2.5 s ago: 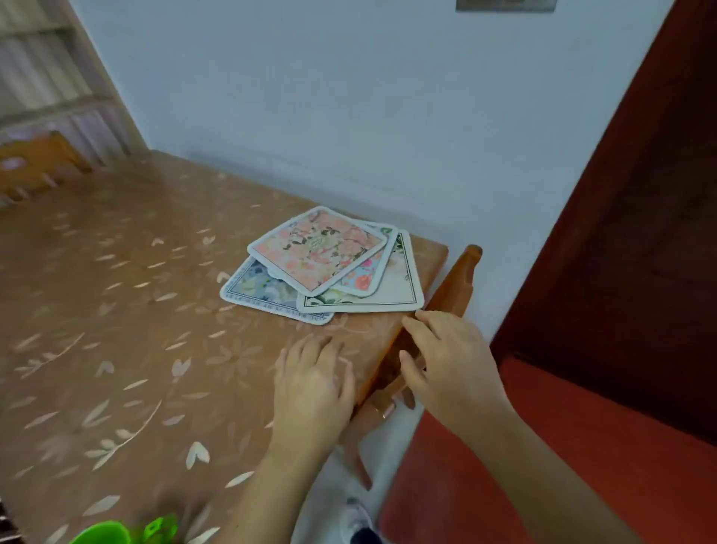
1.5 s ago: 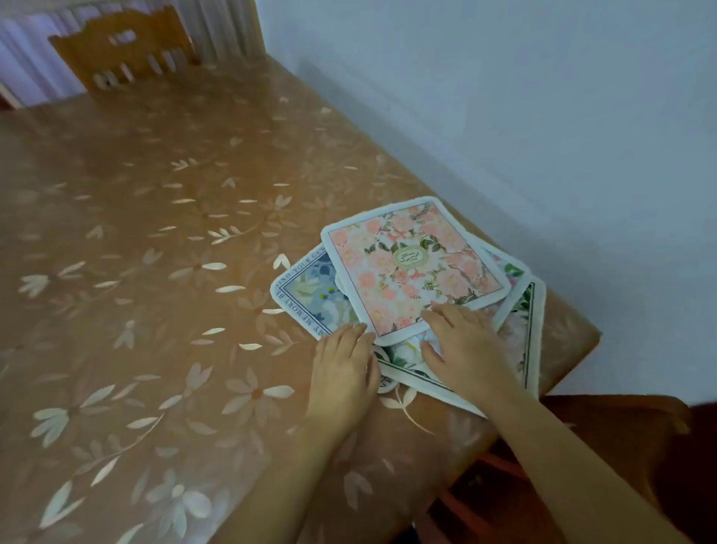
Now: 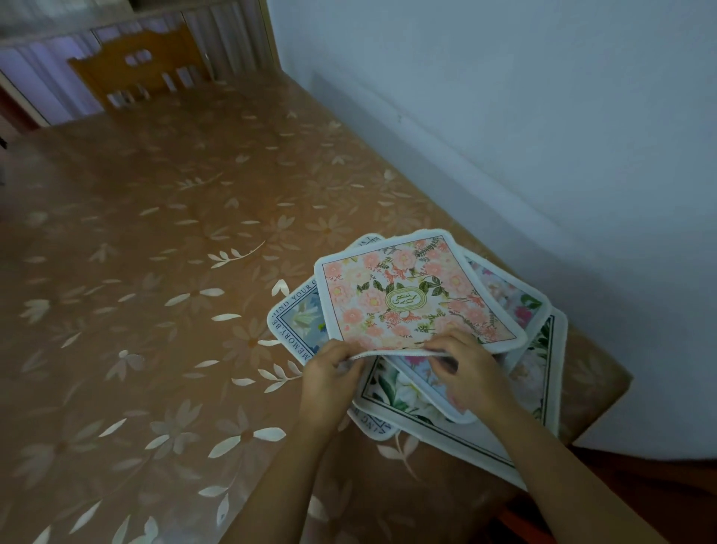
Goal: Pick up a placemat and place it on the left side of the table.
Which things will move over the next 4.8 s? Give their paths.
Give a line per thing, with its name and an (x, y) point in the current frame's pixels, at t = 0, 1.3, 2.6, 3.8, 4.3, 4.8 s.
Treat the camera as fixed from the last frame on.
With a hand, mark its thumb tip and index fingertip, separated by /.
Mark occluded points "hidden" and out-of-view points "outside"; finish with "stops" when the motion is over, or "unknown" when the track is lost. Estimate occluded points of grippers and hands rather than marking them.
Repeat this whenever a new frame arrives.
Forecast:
pale pink floral placemat: (406, 297) (343, 494) outside (22, 378) (102, 305) (144, 390)
left hand: (359, 357)/(364, 352) outside outside outside outside (36, 388)/(44, 387)
right hand: (431, 359)/(428, 347) outside outside outside outside (28, 472)/(31, 465)

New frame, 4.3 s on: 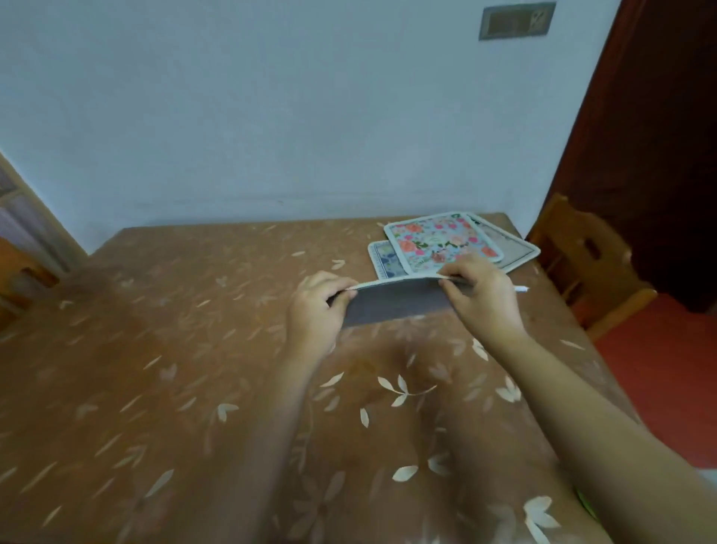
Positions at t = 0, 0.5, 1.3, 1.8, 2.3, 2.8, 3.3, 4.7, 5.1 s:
pale pink floral placemat: (398, 298) (406, 391) (394, 406) (392, 405) (372, 407) (347, 421) (327, 429) (325, 403) (352, 384)
left hand: (347, 292)/(354, 285) (366, 460)/(370, 450) (358, 507)/(357, 491) (384, 487)/(388, 480) (337, 458)/(344, 455) (331, 475)/(337, 473) (324, 486)/(324, 481) (263, 396)/(264, 405) (290, 334)/(291, 341)
right hand: (446, 281)/(444, 276) (443, 469)/(439, 465) (435, 498)/(428, 487) (424, 482)/(422, 478) (422, 473)/(422, 469) (359, 482)/(360, 486) (332, 487)/(333, 492) (398, 412)/(399, 419) (434, 354)/(437, 357)

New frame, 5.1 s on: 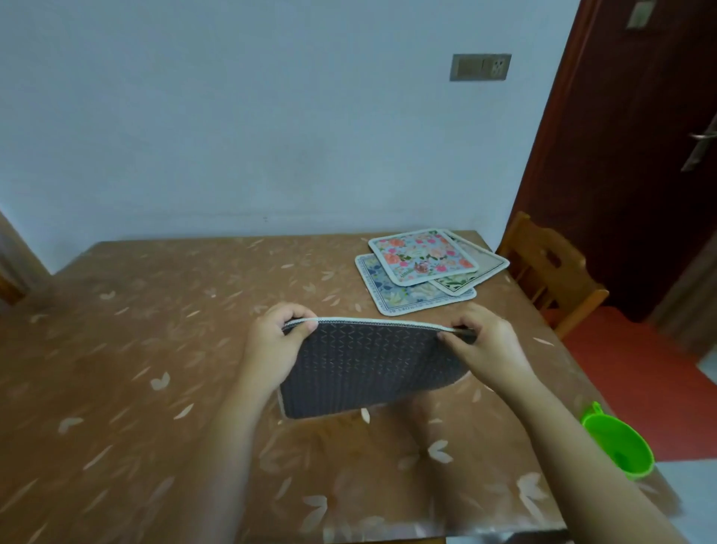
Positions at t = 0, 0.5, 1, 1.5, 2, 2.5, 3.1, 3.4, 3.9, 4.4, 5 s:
pale pink floral placemat: (372, 362) (388, 304) (388, 384) (377, 391) (377, 391) (376, 405) stops
left hand: (312, 321)/(318, 324) (331, 280)/(337, 277) (336, 459)/(338, 454) (326, 482)/(327, 475) (334, 485)/(330, 480) (339, 500)/(330, 499) (336, 504)/(329, 501) (337, 503)/(330, 500) (336, 502)/(329, 501) (342, 489)/(337, 451) (365, 445)/(357, 412)
right hand: (441, 335)/(446, 335) (451, 286)/(452, 283) (440, 456)/(440, 450) (430, 475)/(428, 466) (432, 474)/(433, 469) (440, 490)/(439, 488) (439, 492)/(441, 487) (438, 493)/(443, 489) (437, 493)/(442, 490) (436, 493)/(432, 454) (382, 447)/(387, 409)

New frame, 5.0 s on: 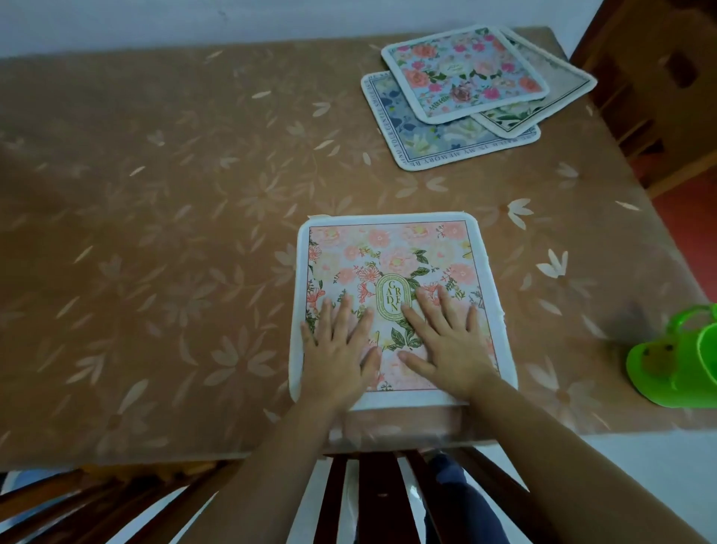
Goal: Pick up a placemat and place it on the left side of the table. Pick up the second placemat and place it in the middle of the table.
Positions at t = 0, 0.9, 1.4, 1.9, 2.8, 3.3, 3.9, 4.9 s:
left hand: (377, 345)/(367, 304) (361, 262)/(346, 229) (371, 334)/(351, 289) (389, 389)/(372, 340) (517, 411)/(513, 366) outside outside outside
right hand: (400, 352)/(406, 301) (409, 258)/(424, 219) (429, 337)/(443, 287) (410, 373)/(434, 327) (578, 416)/(584, 372) outside outside outside

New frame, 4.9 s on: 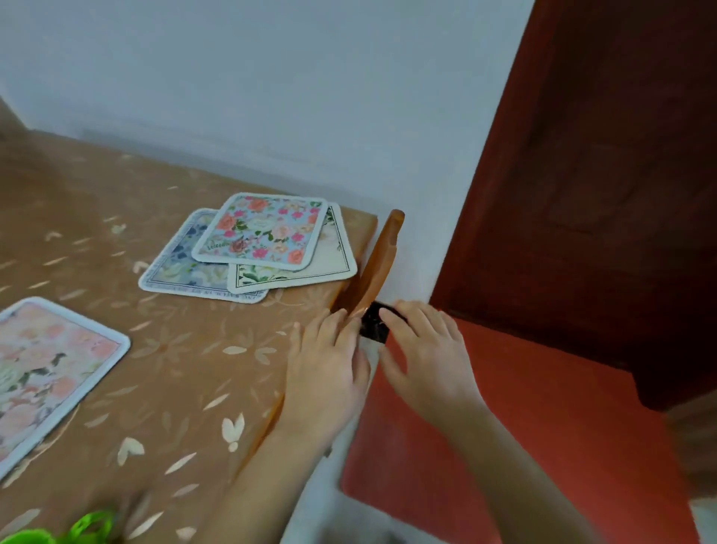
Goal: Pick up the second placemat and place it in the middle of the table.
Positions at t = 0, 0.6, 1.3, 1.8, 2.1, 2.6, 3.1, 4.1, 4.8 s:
light blue placemat with pink roses: (262, 228) (262, 228) (262, 228) (262, 228) (261, 223) (258, 218) (254, 232) (242, 297) outside
left hand: (362, 346)/(359, 314) (263, 303)/(256, 274) (235, 259)/(230, 244) (254, 266)/(246, 253) (255, 271)/(248, 256) (248, 246)/(249, 240) (238, 245)/(240, 239) (226, 298)/(218, 293) outside
right hand: (384, 348)/(386, 313) (292, 286)/(287, 258) (264, 257)/(260, 238) (265, 267)/(266, 251) (264, 262)/(267, 250) (262, 247)/(263, 242) (262, 236)/(264, 236) (259, 267)/(253, 264) outside

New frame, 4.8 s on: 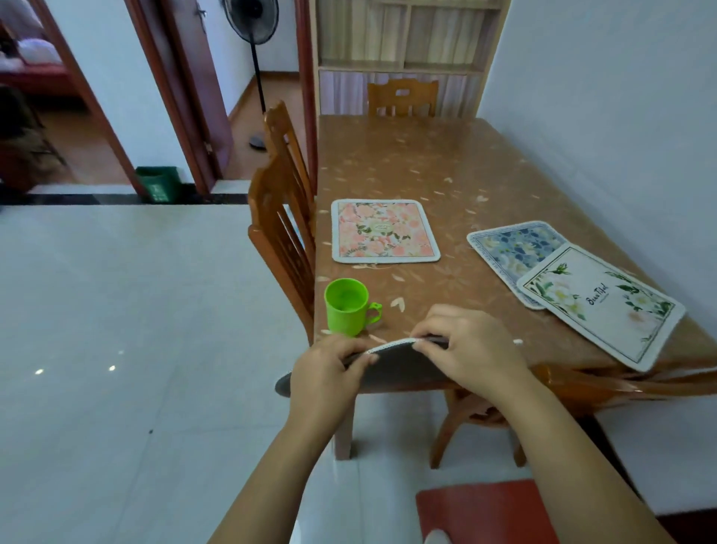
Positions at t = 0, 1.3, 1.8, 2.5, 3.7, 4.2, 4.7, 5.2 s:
light blue placemat with pink roses: (392, 368) (107, 232) (111, 193) (181, 139) (264, 92) (302, 87) (381, 83) (371, 136)
left hand: (372, 354)/(375, 346) (84, 221)/(87, 221) (94, 167)/(94, 167) (172, 107)/(173, 108) (269, 57)/(270, 56) (320, 41)/(322, 42) (373, 59)/(374, 60) (345, 142)/(348, 139)
right hand: (412, 339)/(409, 336) (117, 210)/(118, 211) (119, 164)/(119, 164) (187, 112)/(189, 112) (272, 60)/(267, 56) (319, 50)/(312, 44) (375, 66)/(376, 65) (347, 145)/(349, 146)

